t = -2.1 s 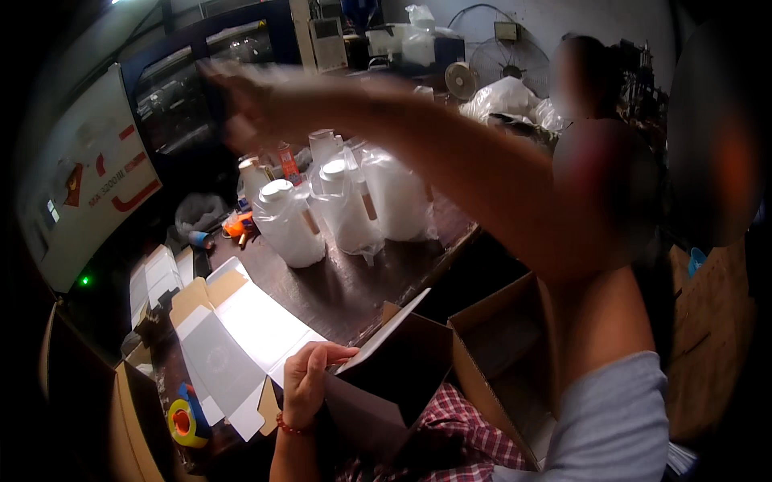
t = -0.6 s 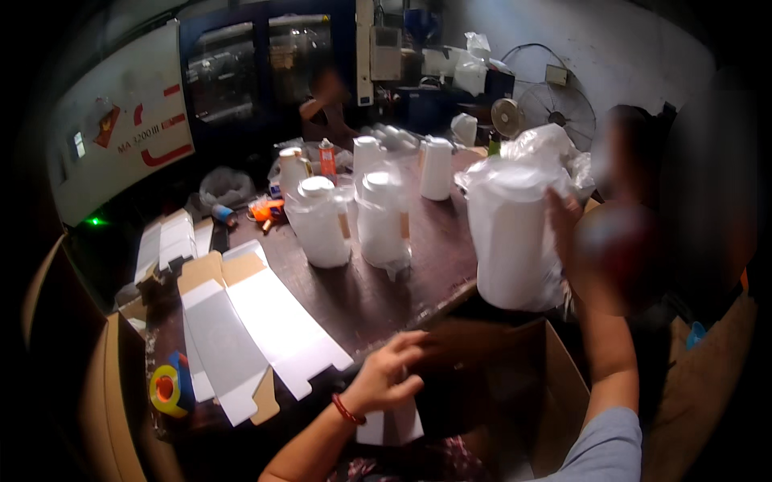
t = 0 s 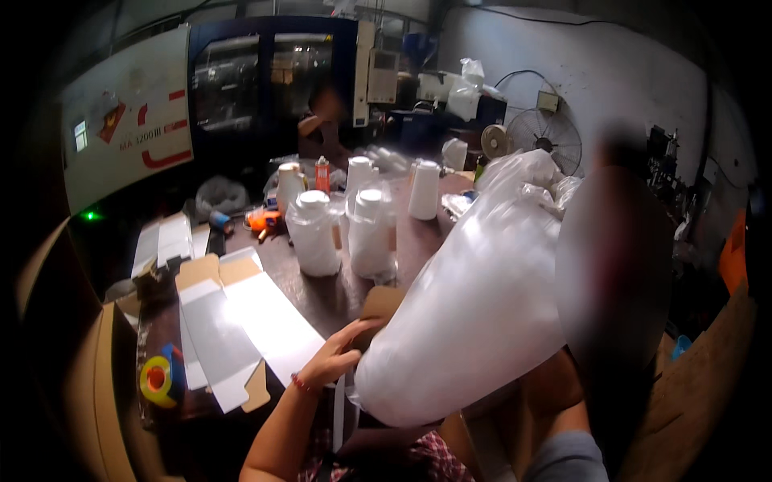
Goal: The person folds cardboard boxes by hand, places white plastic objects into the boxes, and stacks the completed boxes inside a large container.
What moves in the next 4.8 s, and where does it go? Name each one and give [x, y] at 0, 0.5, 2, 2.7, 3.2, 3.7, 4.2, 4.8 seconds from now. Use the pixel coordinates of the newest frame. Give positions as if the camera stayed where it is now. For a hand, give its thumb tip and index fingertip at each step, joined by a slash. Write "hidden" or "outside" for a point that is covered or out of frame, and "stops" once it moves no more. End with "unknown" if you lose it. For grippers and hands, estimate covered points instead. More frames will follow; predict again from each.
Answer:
white cardboard flask box: [368, 404] [354, 408] [359, 375] [366, 389] [355, 383] [371, 378] [364, 382] [368, 403]
white jug in plastic bag: [464, 313] [424, 340] [368, 419] hidden hidden hidden hidden hidden
left hand: [362, 359]/[383, 324] [352, 367]/[363, 320] [354, 377]/[331, 322] [340, 398]/[338, 375] [367, 423]/[350, 382] [385, 403]/[368, 382] [372, 418]/[367, 390] [364, 446]/[362, 410]
right hand: [521, 249]/[512, 245] [442, 288]/[434, 286] [378, 426]/[373, 381] [434, 372]/[424, 369] [392, 417]/[388, 384] [408, 398]/[410, 373] [402, 406]/[399, 383] [399, 439]/[400, 418]

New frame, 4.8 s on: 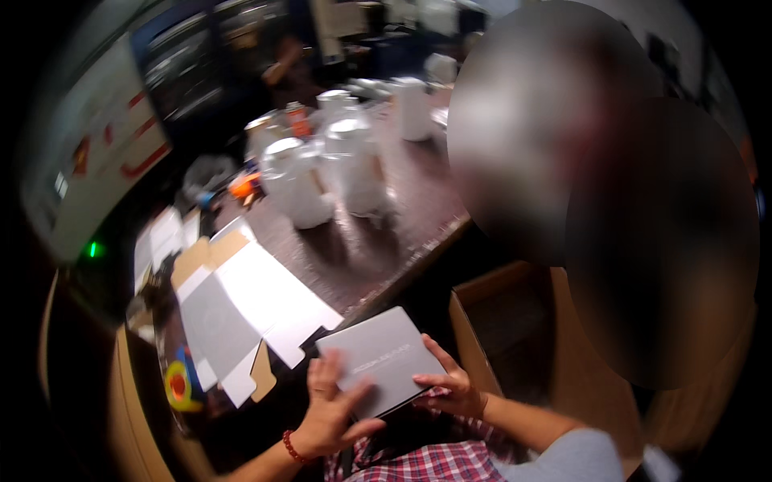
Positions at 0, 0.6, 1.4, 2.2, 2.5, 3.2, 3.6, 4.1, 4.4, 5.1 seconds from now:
white cardboard flask box: [380, 365] [543, 316] [481, 382] [515, 366] [509, 373] stops
white cardboard flask box: [247, 307] [247, 307] [247, 307] [247, 307] [247, 307] [214, 270] [396, 217] [345, 335] [326, 329] [324, 388]
left hand: [379, 420]/[369, 379] [449, 315]/[448, 291] [461, 401]/[473, 384] [285, 402]/[266, 383] [241, 402]/[184, 380] [179, 322]/[103, 300] [224, 284]/[59, 158] [231, 389]/[186, 359] [218, 385]/[217, 370] [274, 449]/[214, 365]
right hand: [418, 402]/[413, 381] [598, 371]/[627, 280] [523, 376]/[513, 378] [530, 377]/[526, 382] [507, 284]/[503, 274] [304, 274]/[290, 251] [660, 162]/[640, 132] [464, 205]/[479, 173] [377, 220]/[389, 178] [346, 330]/[327, 349]

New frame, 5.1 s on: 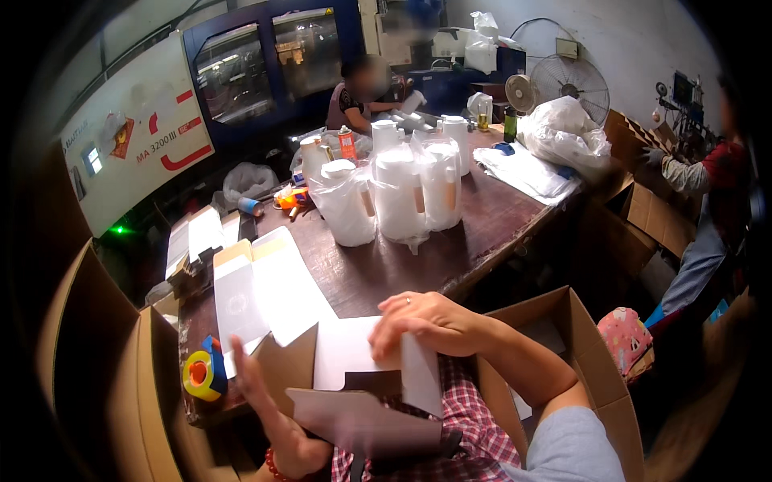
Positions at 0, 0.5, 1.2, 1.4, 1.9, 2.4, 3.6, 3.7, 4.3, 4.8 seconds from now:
white cardboard flask box: [362, 386] [387, 391] [366, 301] [481, 334] [385, 351] [390, 337] [375, 375] [391, 385] [384, 361] [374, 387]
white jug in plastic bag: [442, 184] [442, 184] [442, 184] [442, 184] [442, 184] [439, 187] [400, 324] [424, 335] [361, 370] hidden
left hand: [318, 430]/[266, 349] [397, 435]/[383, 380] [265, 263]/[274, 275] [353, 297]/[350, 303] [329, 293]/[323, 285] [342, 309]/[351, 296] [331, 329]/[347, 294] [361, 332]/[374, 296] [337, 342]/[318, 305] [328, 393]/[341, 383]
right hand: [403, 326]/[377, 345] [385, 332]/[360, 303] [456, 319]/[449, 289] [515, 318]/[510, 291] [436, 345]/[415, 320] [457, 187]/[456, 184] [383, 268]/[375, 257] [390, 294]/[385, 285] [446, 410]/[413, 356] [444, 363]/[431, 359]

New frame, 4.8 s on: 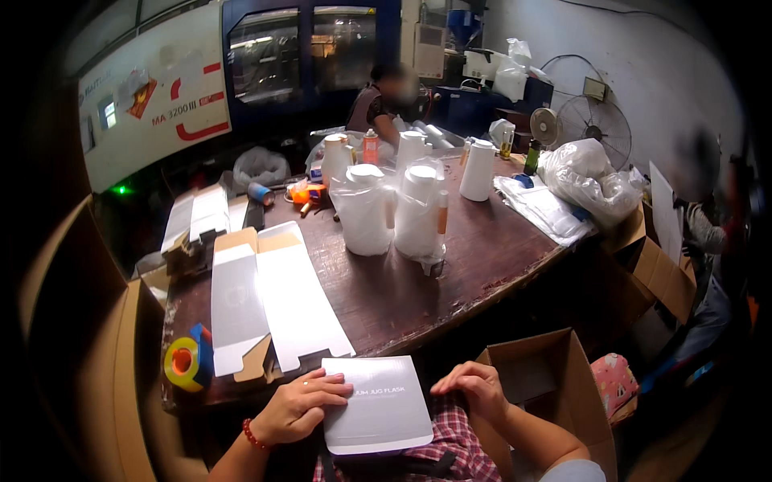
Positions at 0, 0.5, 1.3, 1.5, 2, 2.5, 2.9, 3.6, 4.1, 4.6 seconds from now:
white cardboard flask box: [374, 406] [374, 393] [374, 383] [374, 382] [369, 393] [394, 397] [622, 357] [571, 402] [552, 425] [541, 419]
left hand: [331, 410]/[346, 401] [352, 435]/[345, 393] [348, 431]/[342, 392] [343, 425]/[350, 398] [337, 450]/[337, 410] [332, 386]/[331, 367] [456, 334]/[448, 306] [545, 409]/[529, 401] [545, 462]/[545, 439] [443, 439]/[452, 421]
right hand: [454, 393]/[442, 388] [398, 427]/[396, 398] [400, 428]/[393, 398] [398, 435]/[393, 405] [398, 446]/[390, 431] [402, 434]/[416, 381] [570, 394]/[617, 317] [591, 410]/[589, 401] [555, 444]/[550, 444] [555, 429]/[570, 424]

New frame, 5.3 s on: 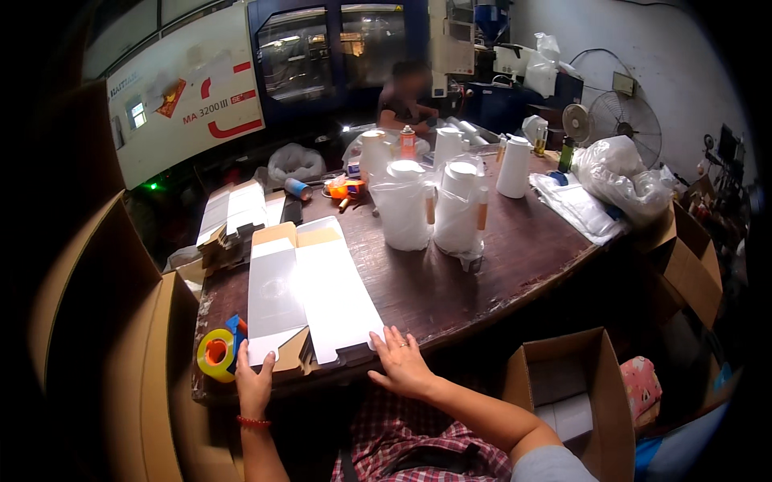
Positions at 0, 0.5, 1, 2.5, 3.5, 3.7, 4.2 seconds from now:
white cardboard flask box: [308, 293] [379, 239] [480, 363] [430, 406] [462, 371] [413, 351] [414, 335]
left hand: [271, 354]/[245, 340] [256, 281]/[171, 231] [410, 362]/[365, 313] [409, 448]/[424, 388] [396, 288]/[439, 284] [360, 290]/[337, 260] [364, 313]/[345, 299]
right hand: [371, 371]/[374, 331] [540, 236]/[553, 227] [637, 313]/[657, 284] [445, 355]/[421, 306] [540, 354]/[538, 376] [485, 333]/[492, 352] [480, 213]/[475, 204]

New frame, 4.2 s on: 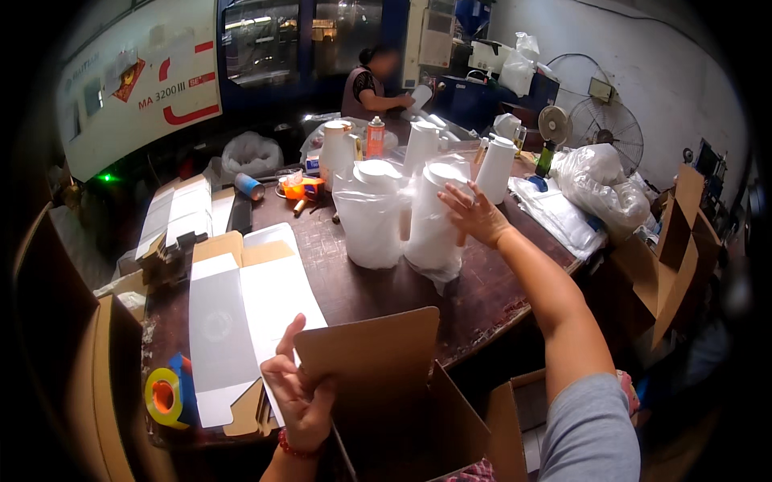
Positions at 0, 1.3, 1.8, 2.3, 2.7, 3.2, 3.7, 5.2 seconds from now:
white cardboard flask box: [398, 410] [388, 478] [371, 442] [379, 444] [377, 440] [382, 452] [398, 465] [407, 454]
white jug in plastic bag: [437, 219] [510, 468] [377, 458] [388, 469] outside outside hidden hidden
left hand: [329, 377]/[303, 367] [360, 441]/[372, 373] [310, 422]/[302, 368] [327, 445]/[298, 386] [355, 455]/[324, 398] [363, 464]/[312, 397] [338, 472]/[363, 472] outside
right hand: [461, 225]/[454, 214] [448, 408]/[449, 368] [491, 402]/[481, 370] outside/[425, 450] outside/[386, 465] [407, 463]/[405, 448] [467, 459]/[462, 438] outside/[424, 461]

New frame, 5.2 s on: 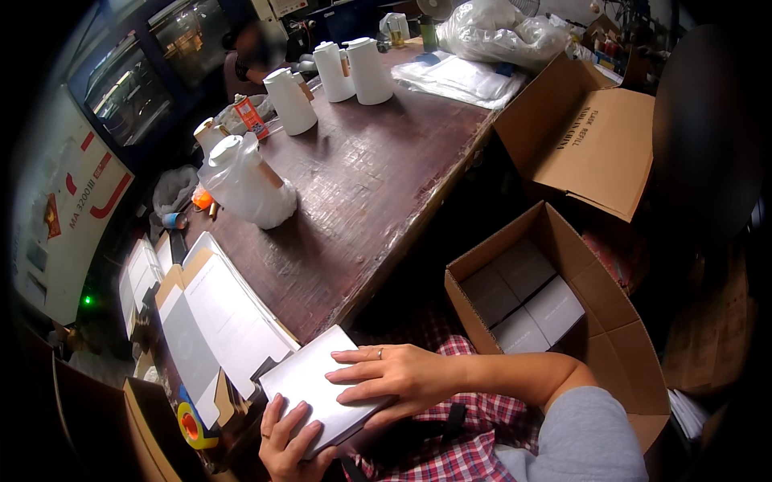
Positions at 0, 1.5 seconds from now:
white cardboard flask box: [326, 392] [360, 357]
left hand: [329, 442]/[318, 425] [304, 395]/[294, 368]
right hand: [372, 421]/[343, 395] [406, 402]/[385, 344]

